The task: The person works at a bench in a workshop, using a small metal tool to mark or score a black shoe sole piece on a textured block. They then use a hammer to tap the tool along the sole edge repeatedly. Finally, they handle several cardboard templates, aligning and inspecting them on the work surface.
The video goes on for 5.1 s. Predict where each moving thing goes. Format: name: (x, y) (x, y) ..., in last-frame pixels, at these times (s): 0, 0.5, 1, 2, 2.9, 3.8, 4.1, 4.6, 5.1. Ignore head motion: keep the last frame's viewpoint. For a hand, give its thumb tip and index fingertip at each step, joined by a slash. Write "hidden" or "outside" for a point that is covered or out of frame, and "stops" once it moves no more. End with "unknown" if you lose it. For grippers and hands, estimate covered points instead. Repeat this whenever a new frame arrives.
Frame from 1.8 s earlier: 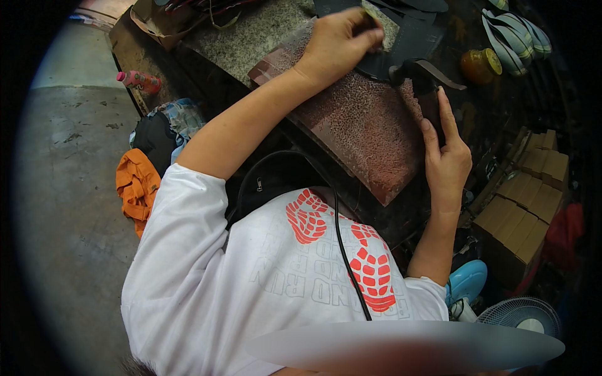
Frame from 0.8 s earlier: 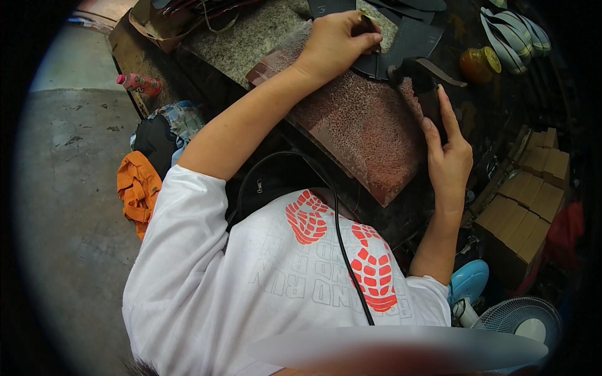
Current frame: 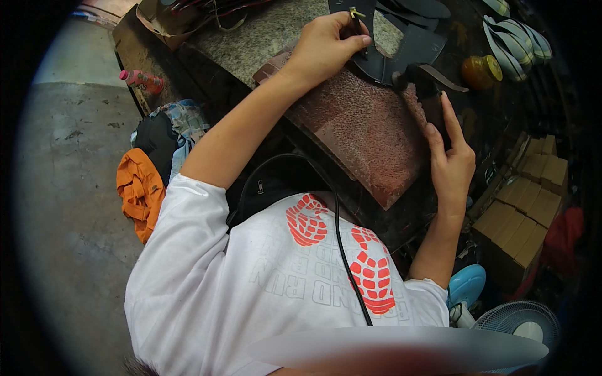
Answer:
claw hammer with dark handle: (431, 101) (423, 97) (449, 102) (524, 128) (423, 95) (423, 94) (423, 95) (423, 94) (435, 96)
small metal punch tool with yellow tip: (357, 26) (354, 8) (358, 26) (386, 43) (363, 29) (331, 14) (337, 16) (333, 20) (364, 15)
black U-shaped shoe piece with template: (376, 68) (367, 66) (370, 68) (384, 70) (374, 70) (361, 60) (364, 61) (362, 59) (374, 54)
left hand: (367, 39)/(364, 31) (351, 13)/(345, 10) (367, 39)/(367, 37) (385, 53)/(387, 40) (374, 42)/(373, 36) (339, 17)/(340, 15) (340, 17)/(340, 13) (343, 24)/(343, 18) (374, 27)/(375, 27)

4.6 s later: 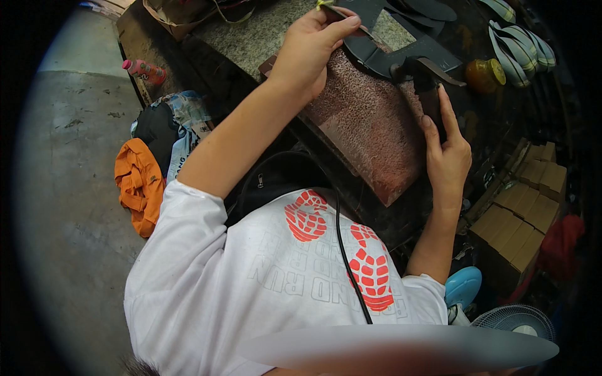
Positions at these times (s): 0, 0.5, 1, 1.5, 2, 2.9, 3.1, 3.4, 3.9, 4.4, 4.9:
claw hammer with dark handle: (428, 94) (439, 96) (427, 96) (428, 96) (428, 95) (451, 92) (432, 96) (435, 98) (443, 101) (431, 103) (431, 100)
small metal punch tool with yellow tip: (342, 16) (372, 13) (377, 12) (362, 26) (366, 26) (383, 35) (363, 24) (353, 18) (365, 6) (366, 24) (377, 31)
black U-shaped shoe piece with template: (369, 56) (381, 52) (374, 62) (375, 67) (377, 68) (389, 75) (379, 69) (374, 63) (376, 60) (377, 67) (382, 71)
left hand: (352, 21)/(352, 15) (382, 26)/(382, 26) (379, 25)/(377, 20) (372, 38)/(371, 32) (379, 41)/(376, 33) (383, 46)/(385, 35) (376, 36)/(373, 32) (366, 28)/(361, 24) (371, 16)/(367, 11) (378, 36)/(376, 29) (380, 42)/(382, 32)
right hand: (425, 116)/(442, 88) (433, 118)/(452, 90) (422, 120)/(441, 91) (423, 119)/(440, 90) (425, 117)/(441, 88) (441, 112)/(464, 82) (428, 121)/(446, 91) (432, 119)/(449, 96) (439, 118)/(447, 106) (428, 121)/(441, 103) (429, 121)/(442, 101)

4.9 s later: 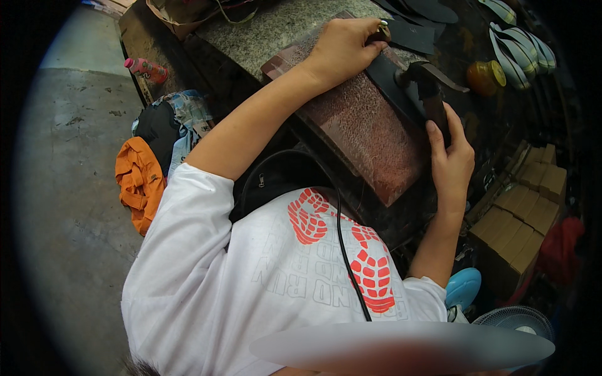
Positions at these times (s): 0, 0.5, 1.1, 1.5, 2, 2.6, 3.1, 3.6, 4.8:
claw hammer with dark handle: (433, 102) (449, 88) (435, 101) (530, 126) (437, 101) (536, 133) (439, 107) (547, 171) (463, 107)
small metal punch tool with yellow tip: (380, 33) (388, 37) (371, 26) (387, 36) (371, 26) (393, 41) (375, 29) (397, 45) (410, 56)
black U-shaped shoe piece with template: (384, 72) (390, 76) (382, 71) (390, 77) (384, 73) (393, 80) (385, 76) (395, 82) (403, 88)
left hand: (382, 44)/(384, 33) (384, 46)/(390, 36) (381, 39)/(377, 32) (385, 47)/(390, 39) (383, 39)/(381, 34) (393, 51)/(394, 41) (386, 42)/(385, 38) (396, 54)/(398, 44) (402, 59)/(407, 51)
right hand: (431, 122)/(443, 102) (442, 106)/(459, 79) (431, 121)/(447, 96) (503, 129)/(532, 96) (433, 121)/(450, 95) (507, 134)/(539, 107) (437, 126)/(454, 102) (523, 157)/(551, 123) (452, 128)/(473, 100)

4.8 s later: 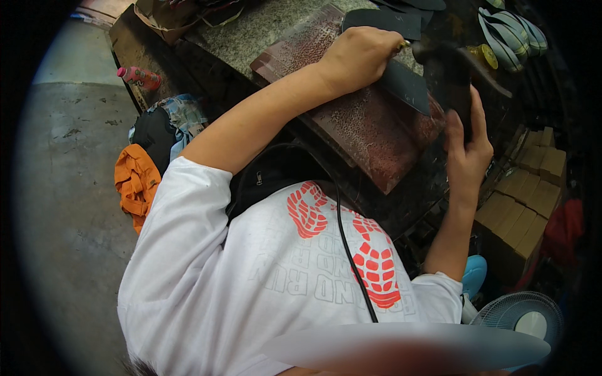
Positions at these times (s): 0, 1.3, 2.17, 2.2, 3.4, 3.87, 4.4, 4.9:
claw hammer with dark handle: (456, 92) (442, 108) (442, 111) (441, 112) (443, 112) (550, 172) (444, 114) (551, 180)
small metal punch tool with yellow tip: (400, 45) (376, 27) (382, 32) (379, 31) (387, 31) (399, 41) (393, 33) (412, 50)
black U-shaped shoe piece with template: (395, 77) (384, 72) (386, 77) (385, 76) (389, 77) (394, 78) (391, 78) (400, 84)
left hand: (392, 48)/(396, 40) (386, 39)/(386, 35) (390, 48)/(388, 40) (389, 46)/(388, 40) (396, 45)/(395, 41) (401, 54)/(404, 46) (400, 48)/(400, 43) (406, 59)/(411, 50)
right hand: (447, 113)/(466, 84) (438, 125)/(455, 101) (438, 130)/(453, 106) (437, 130)/(453, 106) (438, 131)/(455, 106) (538, 172)/(558, 142) (440, 132)/(457, 108) (525, 166)/(532, 142)

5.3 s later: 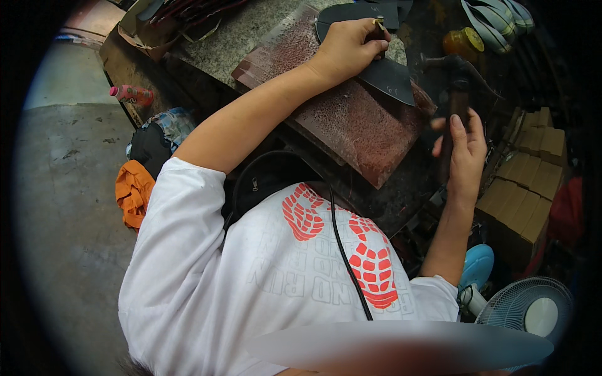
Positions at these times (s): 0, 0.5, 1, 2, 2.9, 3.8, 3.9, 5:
claw hammer with dark handle: (458, 102) (417, 86) (423, 101) (432, 99) (422, 99) (448, 91) (441, 97) (453, 98)
small metal punch tool with yellow tip: (379, 30) (353, 13) (361, 24) (371, 31) (367, 28) (395, 49) (385, 38) (399, 53)
black U-shaped shoe piece with template: (382, 73) (358, 61) (362, 70) (367, 72) (366, 72) (376, 83) (374, 78) (379, 85)
left hand: (386, 46)/(387, 38) (362, 22)/(361, 22) (368, 36)/(366, 37) (377, 45)/(379, 35) (378, 42)/(376, 36) (392, 53)/(395, 43) (384, 51)/(386, 41) (390, 59)/(396, 49)
right hand: (450, 116)/(454, 100) (417, 98)/(415, 82) (419, 121)/(434, 93) (432, 120)/(445, 91) (419, 120)/(434, 91) (443, 109)/(458, 83) (430, 120)/(447, 92) (443, 116)/(455, 98)

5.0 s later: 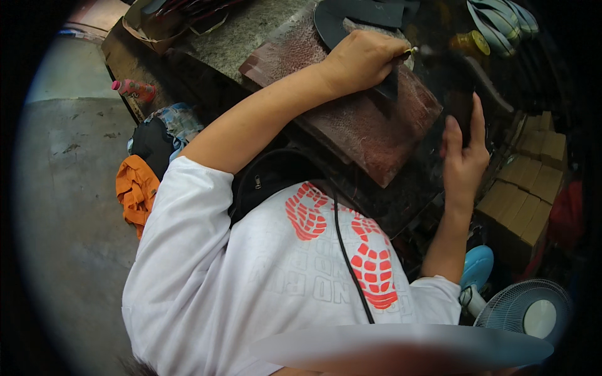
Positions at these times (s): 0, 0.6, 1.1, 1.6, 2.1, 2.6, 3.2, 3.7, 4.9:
claw hammer with dark handle: (459, 100) (454, 112) (457, 110) (463, 117) stops
small metal punch tool with yellow tip: (406, 54) outside (318, 5) (347, 18) (347, 13) (351, 17) (356, 21) (361, 22) (379, 30)
black U-shaped shoe piece with template: (386, 85) (348, 47) (361, 54) (365, 60) (365, 61) (369, 64) (375, 66) (380, 69) (390, 75)
left hand: (397, 59)/(404, 49) outside (330, 17)/(329, 13) (349, 34)/(339, 19) (349, 37)/(335, 24) (353, 39)/(340, 23) (362, 45)/(345, 24) (369, 50)/(346, 23) (388, 55)/(363, 28)
right hand: (449, 117)/(461, 100) (449, 127)/(462, 105) (439, 103)/(446, 85) (396, 96)/(406, 73) (406, 98)/(410, 79) (411, 101)/(411, 81) (411, 101)/(411, 82) (409, 102)/(410, 82) (406, 101)/(408, 82)

